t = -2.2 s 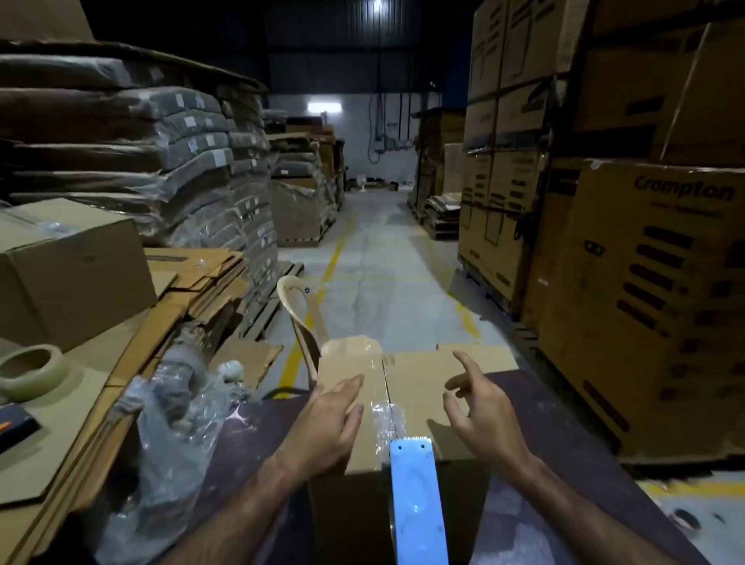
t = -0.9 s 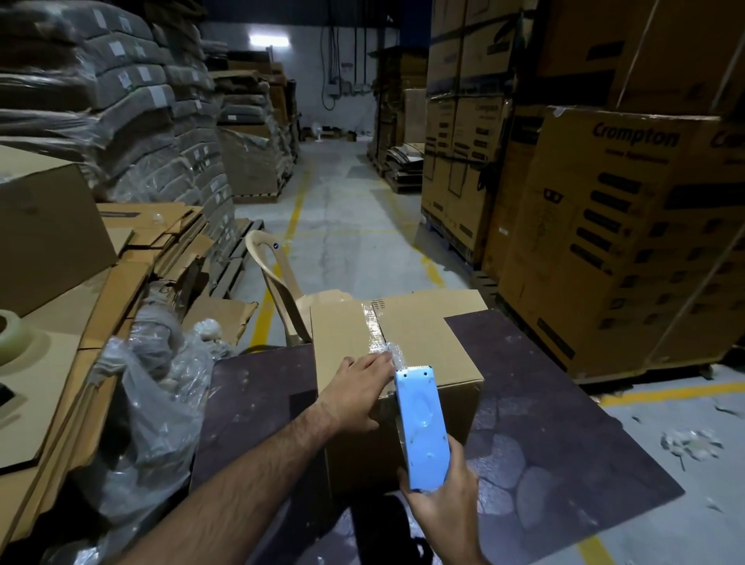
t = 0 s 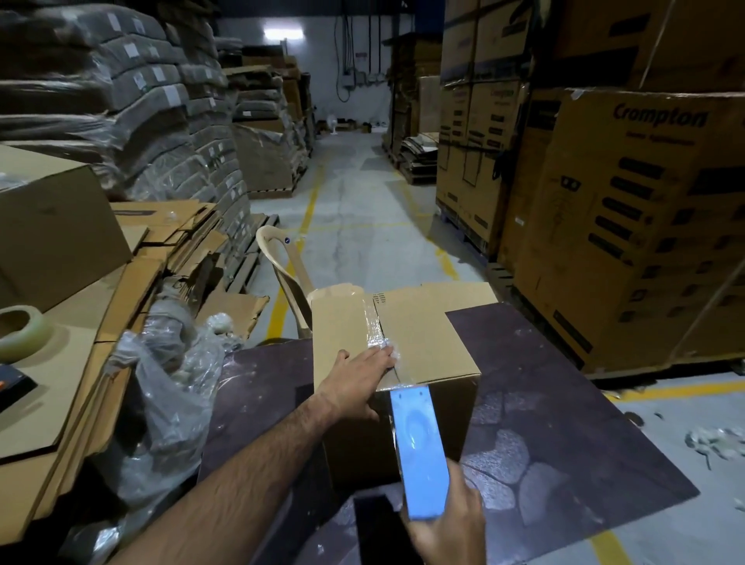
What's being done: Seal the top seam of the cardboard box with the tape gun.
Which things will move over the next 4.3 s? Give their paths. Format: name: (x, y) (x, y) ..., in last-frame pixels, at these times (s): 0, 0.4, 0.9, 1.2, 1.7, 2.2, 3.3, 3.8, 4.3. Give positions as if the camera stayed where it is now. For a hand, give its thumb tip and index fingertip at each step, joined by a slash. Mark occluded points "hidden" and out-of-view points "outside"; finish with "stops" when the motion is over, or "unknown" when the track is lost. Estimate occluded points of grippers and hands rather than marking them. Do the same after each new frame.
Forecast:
blue tape gun: (419, 452) (424, 488) (419, 497) (413, 479) (407, 459) (406, 455) (491, 450) (526, 440) (521, 435)
left hand: (377, 412)/(393, 353) (379, 413)/(394, 351) (377, 414)/(393, 351) (370, 410)/(393, 349) (371, 410)/(394, 350) (370, 409)/(393, 348) (383, 419)/(392, 345) (404, 420)/(395, 343) (406, 420)/(394, 343)
right hand: (403, 512)/(425, 457) (400, 542)/(422, 499) (392, 557)/(431, 468) (388, 530)/(415, 463) (384, 486)/(415, 432) (388, 470)/(419, 431) (472, 467)/(502, 435) (515, 493)/(513, 442) (495, 469)/(494, 418)

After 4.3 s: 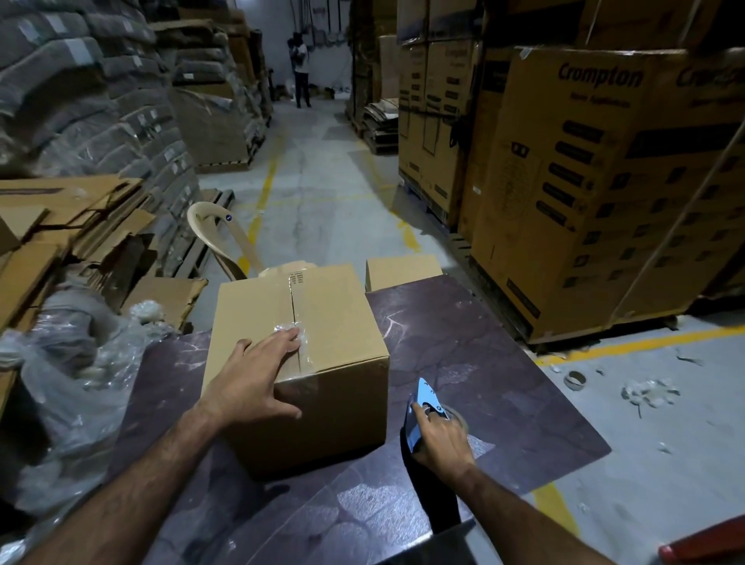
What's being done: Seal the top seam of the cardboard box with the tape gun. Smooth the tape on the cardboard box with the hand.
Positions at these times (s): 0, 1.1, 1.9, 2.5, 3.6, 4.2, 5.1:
blue tape gun: (426, 417) (384, 432) (241, 413) stops
left hand: (307, 411)/(298, 329) (284, 401)/(277, 326) (282, 404)/(264, 325) stops
right hand: (414, 447)/(416, 396) (412, 438)/(414, 398) (282, 382)/(279, 356) (272, 394)/(273, 377) (281, 343)/(274, 336) (290, 356)/(281, 344) (295, 359)/(288, 351)

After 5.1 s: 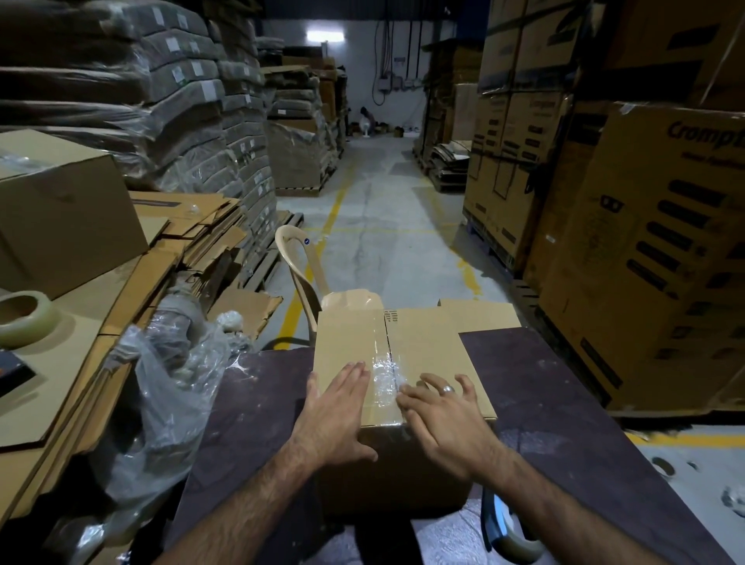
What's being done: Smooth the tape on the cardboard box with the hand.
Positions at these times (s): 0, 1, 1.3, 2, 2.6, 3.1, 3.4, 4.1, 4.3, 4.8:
right hand: (407, 408)/(394, 394) (393, 428)/(378, 410) (389, 412)/(374, 396) (389, 420)/(377, 409) (387, 430)/(378, 423) (384, 421)/(378, 416) (388, 429)/(381, 425) (392, 390)/(387, 376) (402, 415)/(390, 401) (403, 405)/(390, 393)

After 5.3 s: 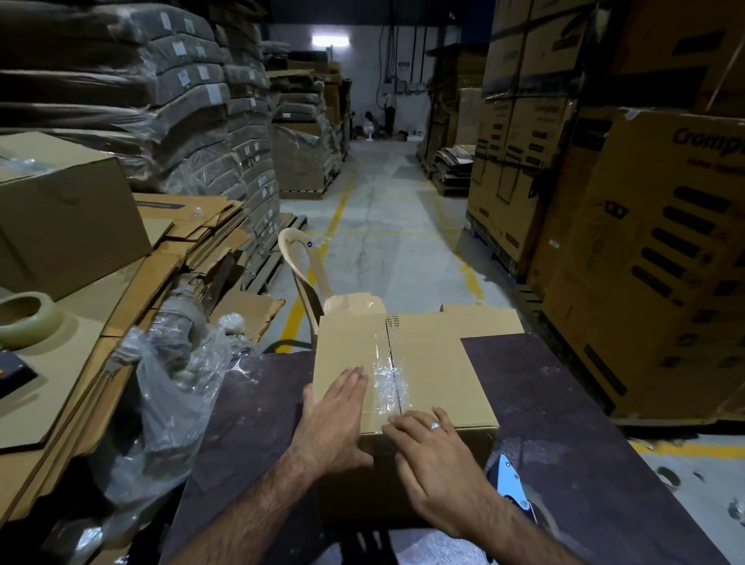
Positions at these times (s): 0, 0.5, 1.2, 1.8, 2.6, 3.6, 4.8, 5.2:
right hand: (396, 453)/(384, 430) (391, 406)/(383, 391) (384, 405)/(378, 396) (382, 405)/(380, 402) (388, 404)/(383, 384) (406, 434)/(411, 419) (385, 452)/(416, 423) (377, 438)/(419, 425)

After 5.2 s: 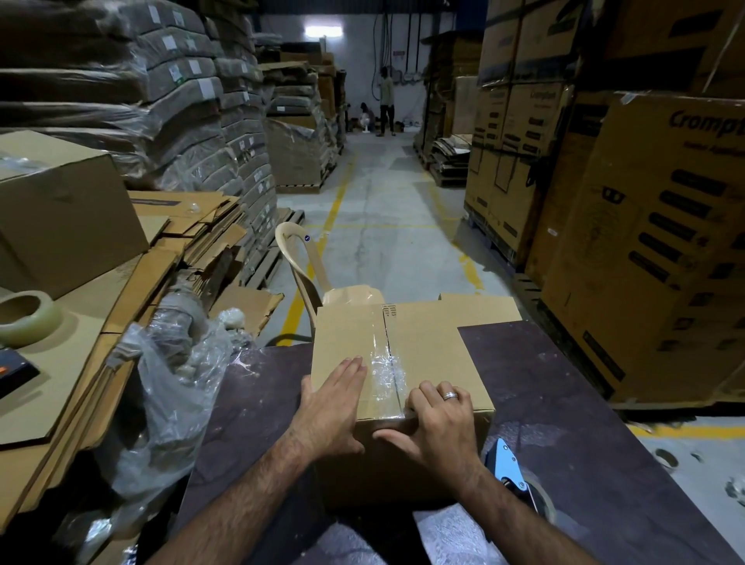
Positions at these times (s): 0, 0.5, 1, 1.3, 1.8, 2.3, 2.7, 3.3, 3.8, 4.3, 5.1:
right hand: (375, 424)/(416, 411) (406, 414)/(410, 403) (384, 438)/(414, 407) (375, 421)/(415, 416) (401, 434)/(412, 407) (378, 417)/(414, 417) (406, 416)/(411, 410) (379, 443)/(408, 412) (413, 412)/(405, 405) (374, 423)/(411, 416) (402, 423)/(408, 406)

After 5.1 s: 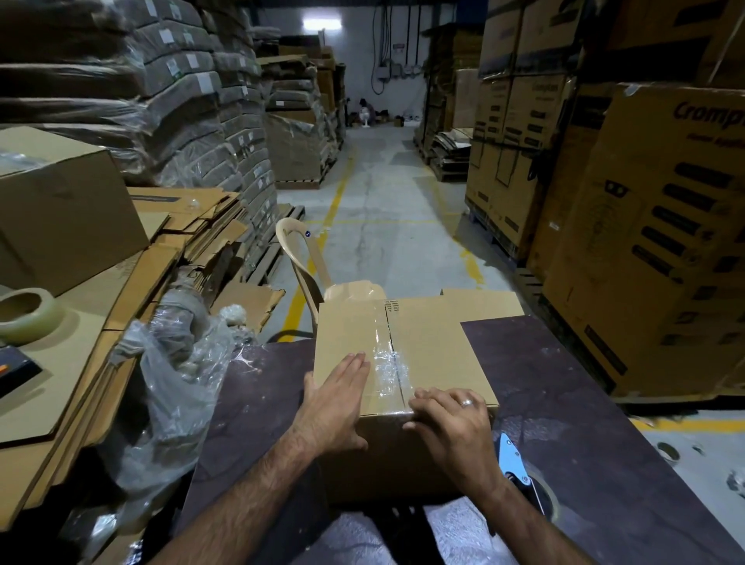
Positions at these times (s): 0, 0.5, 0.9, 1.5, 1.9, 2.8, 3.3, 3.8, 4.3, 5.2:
left hand: (367, 440)/(366, 353) (366, 439)/(365, 352) (367, 440)/(365, 353) (368, 440)/(366, 353) (368, 436)/(365, 353) (369, 439)/(366, 353) (368, 439)/(366, 353) (368, 440)/(365, 352) (369, 438)/(365, 352) (397, 433)/(401, 351)
right hand: (406, 419)/(411, 402) (388, 412)/(417, 412) (381, 446)/(412, 404) (407, 411)/(409, 402) (380, 415)/(417, 414) (408, 434)/(393, 410) (396, 414)/(392, 395) (387, 378)/(384, 362) (383, 378)/(382, 360) (429, 388)/(415, 361)

